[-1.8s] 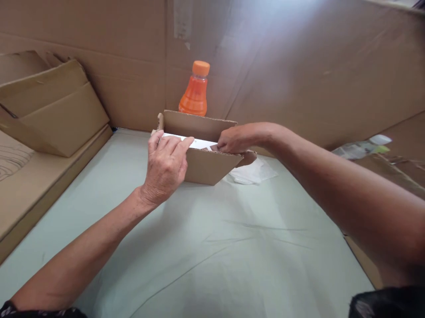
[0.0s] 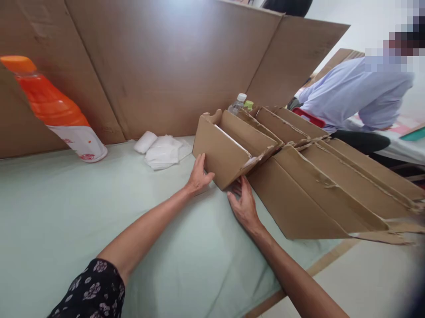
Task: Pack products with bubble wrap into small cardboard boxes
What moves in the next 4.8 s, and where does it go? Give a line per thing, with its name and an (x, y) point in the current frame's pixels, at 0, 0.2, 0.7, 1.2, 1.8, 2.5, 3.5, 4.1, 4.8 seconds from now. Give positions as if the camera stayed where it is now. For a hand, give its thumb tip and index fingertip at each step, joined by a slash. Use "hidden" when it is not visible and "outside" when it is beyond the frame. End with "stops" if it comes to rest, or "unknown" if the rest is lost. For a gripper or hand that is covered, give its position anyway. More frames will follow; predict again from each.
small cardboard box with white carton: (231, 148) (235, 141) (235, 138) (212, 140) stops
small cardboard box with snack bags: outside outside outside outside outside (35, 212) (86, 153) (77, 152) (56, 153)
bubble wrap sheet: (163, 152) (163, 152) (163, 152) (163, 152) (163, 152) (163, 152) (163, 152) (163, 152) (157, 138)
left hand: (212, 175)/(206, 153) (215, 169)/(212, 150) (216, 172)/(215, 152) (202, 250)/(205, 224) outside outside (58, 186)/(52, 182) (64, 187)/(54, 184) (61, 190)/(54, 181)
right hand: (228, 191)/(237, 173) (227, 183)/(232, 170) (228, 182)/(229, 174) (222, 185)/(220, 182) (108, 294)/(85, 286) (112, 258)/(96, 233) (126, 172)/(123, 164) (130, 171)/(126, 162) (168, 126)/(168, 127)

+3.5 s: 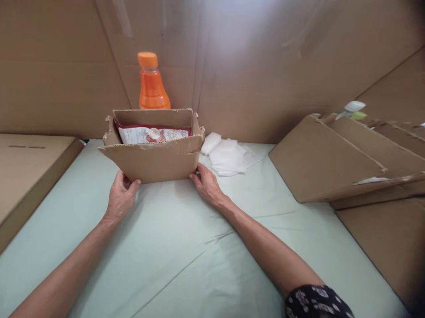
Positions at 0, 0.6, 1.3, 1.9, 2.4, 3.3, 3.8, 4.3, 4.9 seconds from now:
bubble wrap sheet: (228, 157) (228, 157) (237, 147) (186, 264) (190, 263) outside outside outside outside
bubble wrap sheet: hidden hidden (223, 163) (223, 163) (222, 161) (188, 277) (134, 279) (128, 282) outside
left hand: (140, 178)/(133, 173) (142, 180)/(133, 174) (139, 182)/(133, 172) (131, 216)/(127, 195) (175, 246)/(181, 231) (179, 266)/(169, 214) (123, 283)/(135, 249) (118, 288)/(127, 247) outside
right hand: (192, 176)/(188, 166) (196, 175)/(192, 164) (258, 137)/(254, 137) outside/(177, 313) (226, 177)/(219, 174) (189, 239)/(196, 245) (170, 197)/(165, 189) (197, 236)/(201, 237) (152, 287)/(167, 281)

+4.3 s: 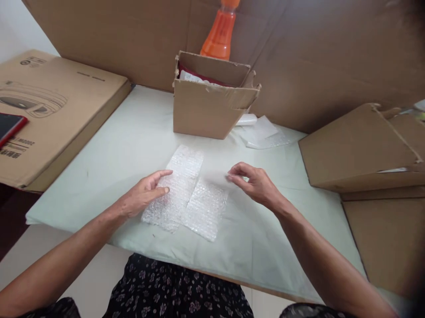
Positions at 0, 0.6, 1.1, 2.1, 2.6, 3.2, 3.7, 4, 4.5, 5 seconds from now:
bubble wrap sheet: (207, 208) (171, 225) (168, 196) (191, 185) (192, 185) (194, 175) (190, 182) (189, 178) (191, 189) (186, 203)
bubble wrap sheet: (174, 187) (168, 223) (166, 196) (192, 186) (193, 186) (194, 176) (191, 183) (189, 179) (191, 189) hidden
left hand: (168, 187)/(170, 171) (158, 224)/(163, 198) (145, 206)/(148, 194) (148, 222)/(172, 212) (167, 213)/(179, 212) (176, 193)/(181, 182) (179, 204)/(186, 189) (179, 200)/(183, 182) (176, 196)/(179, 182) (187, 208)/(174, 184)
right hand: (228, 175)/(229, 178) (208, 177)/(216, 180) (190, 163)/(193, 154) (207, 227)/(195, 222) (205, 206)/(197, 205) (192, 217)/(188, 206) (207, 211)/(199, 205) (197, 207)/(189, 203) (194, 209)/(190, 201) (196, 212)/(196, 196)

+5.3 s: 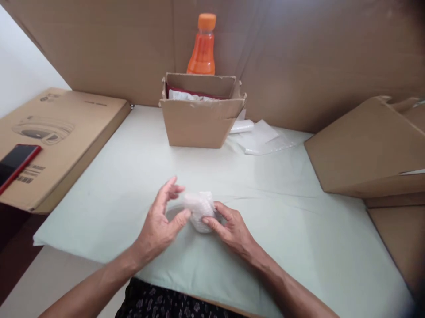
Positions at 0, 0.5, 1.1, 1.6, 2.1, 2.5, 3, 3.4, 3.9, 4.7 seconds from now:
small cardboard box with snack bags: (201, 112) (205, 111) (195, 184) (187, 171) (184, 172) (303, 214) outside outside stops
bubble wrap sheet: (199, 209) (204, 213) (211, 161) (193, 179) (174, 172) (250, 198) hidden hidden hidden outside
left hand: (186, 206)/(176, 176) (194, 116)/(208, 89) (153, 207)/(162, 183) (149, 202)/(133, 176) (158, 192)/(150, 180) (245, 223)/(233, 207) (352, 251)/(338, 218) (318, 266)/(336, 259) (300, 276)/(316, 276) (321, 265)/(337, 269)
right hand: (203, 216)/(201, 211) (220, 211)/(216, 212) (213, 167)/(222, 167) (201, 174)/(204, 168) (232, 225)/(240, 189) (336, 275)/(337, 264) outside outside/(406, 301) outside/(403, 302) outside

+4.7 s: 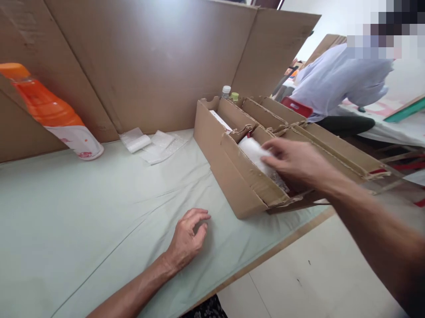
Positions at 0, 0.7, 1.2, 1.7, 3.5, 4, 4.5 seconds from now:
bubble wrap piece: hidden hidden hidden hidden (159, 100) (154, 141) (154, 141)
bubble wrap sheet: (256, 155) (109, 133) stops
left hand: (201, 223)/(210, 219) (138, 157)/(131, 155) (147, 180)/(148, 172) (149, 180)/(153, 175) (166, 125)/(156, 119) (127, 161)/(119, 154) (176, 156)/(168, 105)
right hand: (262, 158)/(260, 152) (227, 123)/(237, 127) (222, 132)/(229, 135) (221, 131)/(225, 134) (253, 98)/(250, 96) (237, 126)/(251, 132) (241, 84)/(232, 90)

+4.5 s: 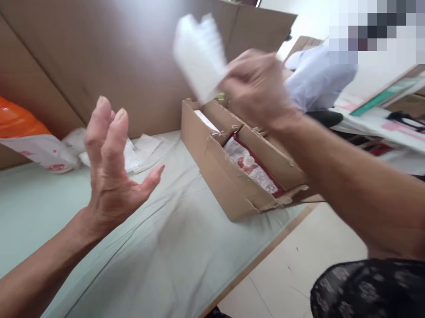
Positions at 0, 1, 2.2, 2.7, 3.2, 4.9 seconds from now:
folded bubble wrap piece: (199, 57) (139, 144) stops
left hand: (158, 167)/(136, 112) (138, 159)/(133, 156) unknown
right hand: (223, 84)/(215, 89) (276, 141)/(271, 135) (284, 137)/(275, 132) unknown

